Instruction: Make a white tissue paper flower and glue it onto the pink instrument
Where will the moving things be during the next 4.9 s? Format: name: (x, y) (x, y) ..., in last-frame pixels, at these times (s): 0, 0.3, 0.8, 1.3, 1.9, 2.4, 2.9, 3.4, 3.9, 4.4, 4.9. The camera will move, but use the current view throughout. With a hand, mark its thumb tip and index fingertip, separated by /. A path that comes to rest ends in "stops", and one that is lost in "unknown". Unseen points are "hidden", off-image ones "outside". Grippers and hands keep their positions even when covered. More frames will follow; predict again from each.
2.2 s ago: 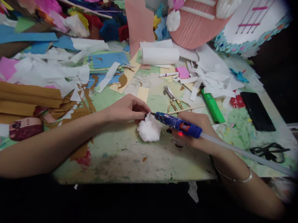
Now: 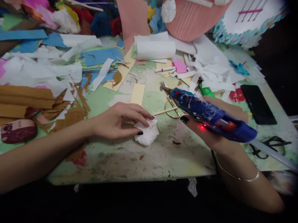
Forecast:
white tissue paper flower: (147, 132) (147, 132) (149, 134) (150, 133) (148, 131) (147, 131) (150, 126) (150, 125) (150, 125) (149, 125) (153, 126)
blue hot glue gun: (210, 116) (213, 117) (216, 118) (217, 118) (217, 114) (213, 115) (189, 119) (183, 120) (190, 109) (180, 107) (185, 111)
left hand: (141, 130)/(154, 129) (140, 143)/(156, 123) (153, 157)/(163, 123) (158, 139)/(161, 127) (144, 113)/(150, 114) (154, 117)/(157, 119) (151, 112)/(152, 112) (151, 112)/(151, 112) (150, 111)/(151, 112) (150, 111)/(152, 111) (147, 131)/(158, 107)
right hand: (185, 120)/(194, 119) (187, 120)/(196, 121) (187, 119)/(198, 121) (187, 119)/(199, 124) (190, 117)/(199, 121) (187, 122)/(199, 125) (182, 126)/(191, 129) (178, 129)/(190, 129) (184, 119)/(194, 118) (180, 124)/(188, 111) (182, 117)/(186, 104)

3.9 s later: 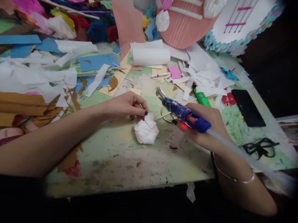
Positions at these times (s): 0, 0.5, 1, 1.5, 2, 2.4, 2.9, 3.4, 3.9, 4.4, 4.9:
white tissue paper flower: (146, 131) (146, 130) (149, 132) (151, 134) (153, 135) (152, 132) (152, 129) (153, 127) (150, 122) (140, 106) (148, 120)
blue hot glue gun: (185, 115) (176, 111) (180, 116) (185, 111) stops
left hand: (147, 116)/(147, 118) (146, 116)/(148, 117) (144, 137)/(154, 112) (151, 141)/(156, 120) (151, 151)/(159, 120) (150, 141)/(157, 121) (154, 142)/(158, 119) (154, 142)/(160, 112) (149, 131)/(156, 107) (135, 111)/(146, 104) (144, 114)/(152, 111)
right hand: (180, 124)/(189, 123) (176, 128)/(183, 115) (177, 122)/(181, 109) (164, 126)/(161, 127) (164, 123)/(161, 126) (168, 124)/(159, 122) (168, 126)/(158, 120) (161, 148)/(154, 118) (164, 132)/(161, 110) (167, 127)/(163, 112) (161, 134)/(157, 109)

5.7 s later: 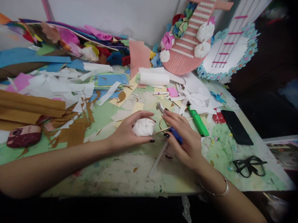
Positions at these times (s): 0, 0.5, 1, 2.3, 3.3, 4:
white tissue paper flower: (143, 128) (142, 128) (144, 130) (116, 125) (126, 100) (147, 94)
left hand: (154, 140)/(154, 117) (153, 137)/(151, 114) (152, 140)/(153, 116) (126, 82)/(125, 80) (111, 68)/(109, 71) (133, 99)/(134, 84)
right hand: (169, 134)/(162, 118) (160, 137)/(155, 119) (157, 139)/(152, 121) (157, 134)/(153, 118) (141, 89)/(134, 88) (144, 108)/(152, 78)

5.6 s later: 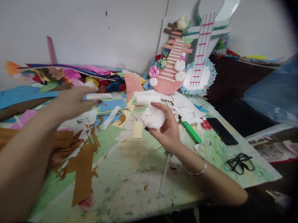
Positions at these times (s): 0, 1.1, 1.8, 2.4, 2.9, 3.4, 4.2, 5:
white tissue paper flower: (153, 118) (151, 126) (153, 124) (143, 125) (138, 122) (138, 120) (147, 124) (144, 139)
pink paper instrument: (169, 72) (169, 72) (169, 72) (169, 72) (169, 74) (172, 68) (130, 91) (128, 119)
left hand: (108, 101)/(103, 93) (145, 129)/(147, 127) (148, 130)/(148, 120) (149, 134)/(147, 120) (145, 128)/(140, 118) (142, 127)/(140, 114) (144, 127)/(147, 113) (146, 148)/(143, 128)
right hand: (150, 127)/(153, 106) (150, 133)/(147, 117) (149, 134)/(153, 111) (166, 101)/(170, 87) (179, 81)/(179, 82) (184, 75)/(183, 76) (151, 119)/(152, 112) (145, 141)/(146, 133)

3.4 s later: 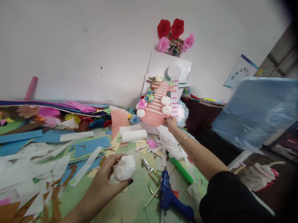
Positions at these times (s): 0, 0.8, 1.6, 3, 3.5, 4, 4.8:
white tissue paper flower: (124, 168) (135, 177) (130, 199) (114, 209) (122, 207) stops
pink paper instrument: (155, 108) (118, 133) (111, 163) (108, 165) stops
left hand: (128, 176)/(126, 159) (131, 177)/(134, 161) (133, 210)/(130, 179) (95, 158)/(90, 170) unknown
right hand: (165, 114)/(164, 113) (139, 168)/(140, 157) (132, 202)/(133, 186) (110, 198)/(112, 193) (125, 162)/(124, 166) unknown

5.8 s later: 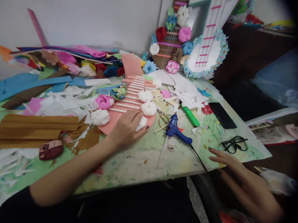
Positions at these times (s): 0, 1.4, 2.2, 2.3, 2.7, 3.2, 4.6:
white tissue paper flower: (141, 123) (135, 114) (137, 118) (137, 118) (137, 120) (133, 115) (133, 115)
blue hot glue gun: (175, 129) (170, 131) (163, 121) (165, 120) (166, 120) (170, 120) (165, 128)
left hand: (146, 126)/(145, 116) (132, 101)/(141, 104) (136, 106)/(143, 109) (135, 106)/(142, 109) (137, 108)/(143, 110) (131, 104)/(135, 106) (130, 103)/(134, 106)
right hand: (213, 165)/(205, 153) (166, 142)/(165, 140) (160, 130)/(164, 131) (161, 129)/(164, 131) (162, 128)/(165, 129) (166, 128)/(172, 131) (160, 135)/(167, 139)

